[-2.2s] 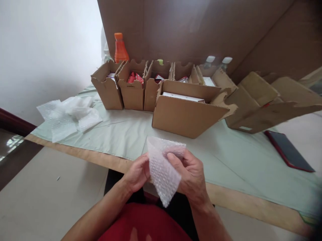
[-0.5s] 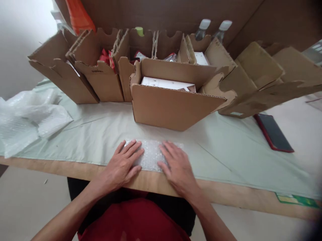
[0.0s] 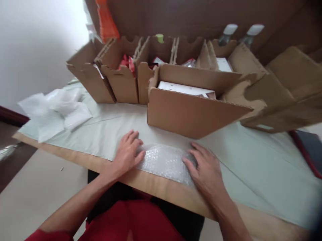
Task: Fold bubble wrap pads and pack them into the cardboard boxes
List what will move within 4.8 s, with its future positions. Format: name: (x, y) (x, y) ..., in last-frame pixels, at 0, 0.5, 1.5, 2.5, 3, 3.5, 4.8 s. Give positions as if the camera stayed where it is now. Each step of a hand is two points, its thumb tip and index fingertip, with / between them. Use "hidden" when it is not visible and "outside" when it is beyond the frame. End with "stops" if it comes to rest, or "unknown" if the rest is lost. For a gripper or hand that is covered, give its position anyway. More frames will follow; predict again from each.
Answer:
short bubble wrap strip: (165, 161) (152, 164) (148, 154) (149, 152) (149, 152) (144, 160) (227, 98)
left hand: (142, 150)/(143, 144) (149, 135)/(157, 122) (138, 169)/(139, 151) (140, 161)/(142, 153) (141, 153)/(142, 145) (145, 164)/(139, 144) (159, 169)/(167, 164)

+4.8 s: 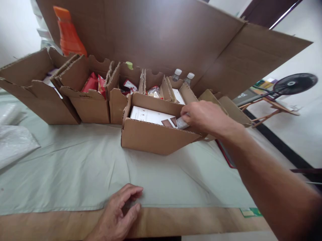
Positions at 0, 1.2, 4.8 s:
short bubble wrap strip: (182, 123) (184, 156) (184, 156)
cardboard box with white carton: (157, 129) (145, 180) (243, 158)
left hand: (137, 202)/(144, 193) (110, 191)/(98, 171) (188, 171)/(192, 152)
right hand: (179, 118)/(185, 122) (174, 186)/(185, 157) (217, 156)/(207, 150)

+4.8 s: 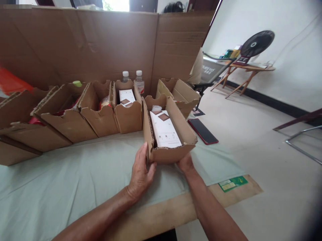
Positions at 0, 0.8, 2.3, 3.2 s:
cardboard box with white carton: (167, 134) (164, 112) (125, 103) (125, 103)
left hand: (152, 163)/(147, 143) (156, 141)/(157, 134) (127, 219)/(138, 202) (114, 183)/(104, 157)
right hand: (174, 138)/(169, 135) (170, 144)/(167, 142) (122, 112)/(121, 102) (221, 219)/(239, 175)

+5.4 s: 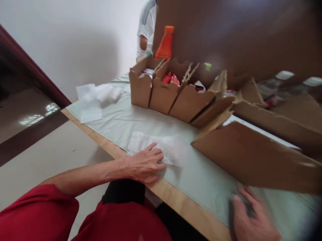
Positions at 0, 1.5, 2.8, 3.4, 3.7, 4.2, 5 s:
cardboard box with white carton: (262, 147) (262, 147) (262, 147) (262, 147) (262, 147) (258, 154) (242, 139)
flat bubble wrap sheet: (153, 147) (127, 128) stops
long bubble wrap strip: hidden hidden (202, 172) (278, 229) (241, 209) (221, 189) (221, 189)
left hand: (158, 175)/(161, 169) (109, 103)/(109, 97) (174, 167)/(175, 161) (190, 174)/(192, 175) (171, 160)/(166, 159) (208, 149)/(209, 129) (191, 158)/(203, 143)
right hand: (233, 194)/(233, 187) (187, 160)/(186, 158) unknown

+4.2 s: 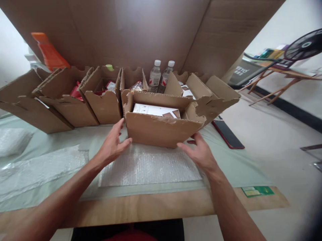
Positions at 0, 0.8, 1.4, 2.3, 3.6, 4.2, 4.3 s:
cardboard box with white carton: (160, 124) (148, 119) stops
long bubble wrap strip: (150, 167) (150, 167) (152, 170) (145, 215) (133, 187) stops
left hand: (130, 140)/(126, 122) (123, 157)/(123, 138) (109, 178)/(113, 162) (124, 149)/(129, 146) (124, 209)/(121, 187) (117, 207)/(121, 192) (118, 206)/(121, 190)
right hand: (179, 143)/(184, 133) (167, 151)/(166, 142) (194, 173)/(191, 163) outside/(176, 226) (145, 223)/(137, 214) (140, 218)/(141, 204) (137, 223)/(136, 210)

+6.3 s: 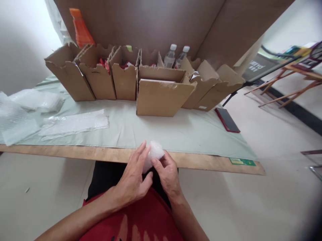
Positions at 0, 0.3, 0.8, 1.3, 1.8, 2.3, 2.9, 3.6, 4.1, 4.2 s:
cardboard box with white carton: (162, 94) (162, 94) (162, 94) (162, 94) (162, 94) (166, 92) (183, 79) (193, 113) (192, 112) (191, 109)
long bubble wrap strip: (153, 154) (151, 154) (195, 99) (186, 83) (213, 108) stops
left hand: (149, 169)/(148, 146) (148, 159)/(150, 150) (146, 140)/(149, 131) (146, 139)/(151, 134) (140, 131)/(144, 127) (152, 104)/(145, 90) (148, 105)/(142, 87) (163, 114)/(159, 100) (168, 129)/(164, 111) (169, 131)/(166, 113)
right hand: (150, 157)/(149, 153) (156, 155)/(155, 145) (201, 95)/(200, 91) (190, 82)/(195, 83) (199, 75)/(196, 81) (180, 101)/(183, 98) (192, 100)/(196, 100) (198, 138)/(205, 133) (199, 130)/(199, 127) (196, 128)/(198, 124)

